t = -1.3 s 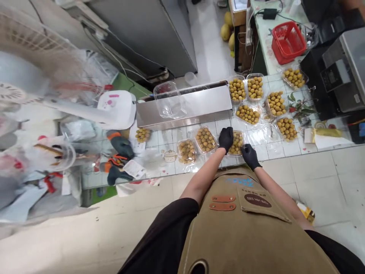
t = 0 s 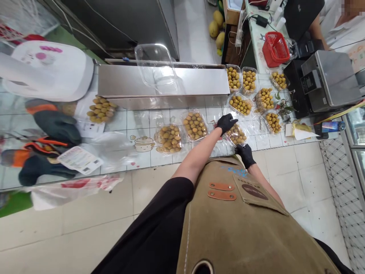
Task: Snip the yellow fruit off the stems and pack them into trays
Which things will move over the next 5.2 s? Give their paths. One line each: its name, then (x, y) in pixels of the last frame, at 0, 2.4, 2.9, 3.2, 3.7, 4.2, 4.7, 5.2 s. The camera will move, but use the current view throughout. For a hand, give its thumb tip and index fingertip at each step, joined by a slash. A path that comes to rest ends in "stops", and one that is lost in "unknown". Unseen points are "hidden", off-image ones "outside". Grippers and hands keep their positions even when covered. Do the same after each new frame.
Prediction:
clear tray of yellow fruit: (241, 105) (238, 121) (232, 129) (233, 130) (238, 132) (238, 133) (238, 133) (236, 139)
clear plastic lid: hidden hidden (145, 128) (128, 115) (235, 126) (238, 131) (237, 133) (236, 137)
left hand: (239, 118)/(234, 118) (152, 125)/(134, 120) (159, 105)/(144, 111) (126, 114)/(118, 116) (231, 120)/(229, 117) (228, 122)/(225, 125) (232, 122)/(225, 126) (235, 124)/(232, 127)
right hand: (235, 143)/(238, 145) (236, 131)/(246, 114) (228, 139)/(241, 123) (228, 139)/(242, 123) (250, 128)/(252, 127) (247, 134)/(248, 132) (246, 139)/(250, 139) (247, 141)/(252, 141)

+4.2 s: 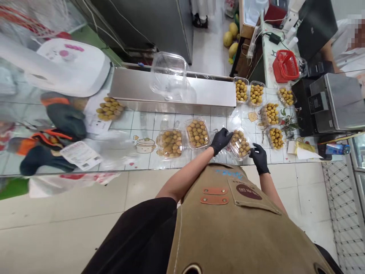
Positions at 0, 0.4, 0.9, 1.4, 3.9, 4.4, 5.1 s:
clear tray of yellow fruit: (240, 145) (240, 146) (238, 151) (238, 146) (249, 125) stops
clear tray of yellow fruit: (275, 138) (275, 138) (275, 138) (275, 138) (238, 143) (240, 144) (240, 146)
clear plastic lid: (240, 143) (240, 145) (238, 150) (238, 144) (249, 124) stops
clear plastic lid: hidden hidden hidden hidden (124, 141) (143, 132) (240, 145)
left hand: (232, 133)/(228, 135) (235, 134)/(228, 137) (238, 137)/(235, 139) (234, 133)/(234, 136) (138, 145)/(100, 150) (149, 133)/(150, 124) (228, 144)/(239, 144)
right hand: (250, 147)/(251, 144) (248, 152)/(252, 152) (249, 156)/(253, 155) (247, 153)/(252, 156) (231, 151)/(247, 139) (249, 146)/(254, 138) (250, 150)/(253, 150)

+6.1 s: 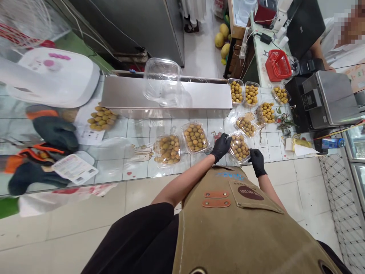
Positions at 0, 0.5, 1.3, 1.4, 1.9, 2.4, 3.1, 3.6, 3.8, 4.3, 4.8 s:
clear tray of yellow fruit: (240, 148) (239, 149) (241, 150) (242, 150) (253, 151) (274, 146) stops
clear tray of yellow fruit: (266, 113) (266, 113) (266, 113) (266, 113) (266, 113) (266, 113) (271, 104) (230, 144) (225, 147) (223, 150) (227, 157)
clear plastic lid: (240, 148) (239, 148) (241, 149) (242, 149) (253, 150) (273, 145) stops
clear plastic lid: hidden hidden hidden hidden hidden hidden hidden hidden hidden (117, 150) (73, 170)
left hand: (230, 138)/(229, 139) (231, 140)/(226, 145) (234, 136)/(231, 140) (232, 136)/(230, 141) (240, 140)/(237, 144) (233, 150)/(229, 155) (244, 152)/(242, 151) (163, 164)/(163, 168) (135, 162)/(108, 168) (136, 156)/(98, 158) (95, 165)/(81, 159)
right hand: (250, 148)/(250, 154) (249, 148)/(253, 154) (251, 152)/(251, 161) (251, 151)/(251, 160) (262, 154)/(257, 162) (278, 143)/(284, 143) (263, 109)/(281, 94) (225, 151)/(234, 131) (219, 155)/(231, 137) (222, 157)/(238, 145) (241, 156)/(252, 148)

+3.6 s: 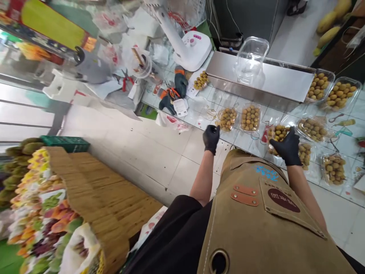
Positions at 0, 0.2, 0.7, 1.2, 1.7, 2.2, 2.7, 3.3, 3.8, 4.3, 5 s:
clear tray of yellow fruit: (278, 137) (271, 138) (269, 138) (269, 146) (269, 146) (269, 146) (269, 146) (267, 149) (267, 148) (270, 150) (272, 153)
clear plastic lid: hidden hidden (198, 104) (179, 105) (266, 138) (266, 146) (266, 147) (267, 148) (267, 147) (270, 149) (272, 153)
left hand: (218, 126)/(217, 129) (204, 116)/(191, 112) (205, 113)/(189, 104) (187, 107)/(183, 100) (277, 138)/(274, 132) (265, 160)/(274, 141) (272, 151)/(280, 139) (279, 132)/(277, 132) (280, 135)/(273, 134) (279, 134)/(272, 133) (286, 154)/(280, 148)
right hand: (269, 140)/(289, 127) (261, 142)/(282, 131) (264, 143)/(287, 141) (285, 153)/(303, 152) (278, 150)/(277, 152) (295, 180)/(290, 182) (295, 175)/(289, 176) (273, 155)/(279, 157) (277, 155)/(274, 155) unknown

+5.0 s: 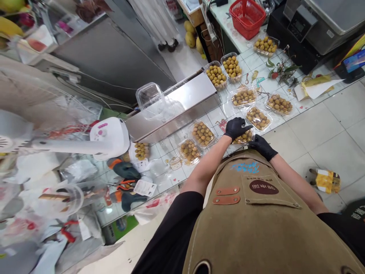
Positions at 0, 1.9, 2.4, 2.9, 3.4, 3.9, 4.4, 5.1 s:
clear tray of yellow fruit: (242, 136) (261, 117) stops
clear tray of yellow fruit: (265, 45) (261, 42) (248, 68) (231, 104) (231, 127) (228, 128) (233, 129) (233, 133)
clear plastic lid: (242, 135) (261, 117) stops
clear plastic lid: hidden hidden hidden hidden hidden (146, 149) (232, 129) (233, 132)
left hand: (251, 126)/(244, 127) (231, 118)/(235, 126) (229, 113)/(232, 123) (172, 150)/(170, 153) (178, 142)/(157, 146) (146, 148)/(148, 149) (228, 129)/(223, 122) (223, 121)/(224, 120)
right hand: (247, 142)/(250, 139) (257, 51)/(269, 28) unknown

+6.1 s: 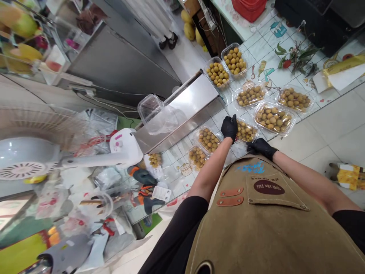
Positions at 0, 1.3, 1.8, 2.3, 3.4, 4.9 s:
clear tray of yellow fruit: (234, 61) hidden (248, 46) (232, 130) (235, 135) (235, 132)
clear plastic lid: hidden hidden (169, 170) (169, 170) (180, 161) (219, 148)
left hand: (235, 116)/(233, 120) (175, 177)/(169, 182) (180, 167)/(163, 181) (178, 166)/(163, 178) (187, 161)/(173, 156) (217, 149)/(202, 140)

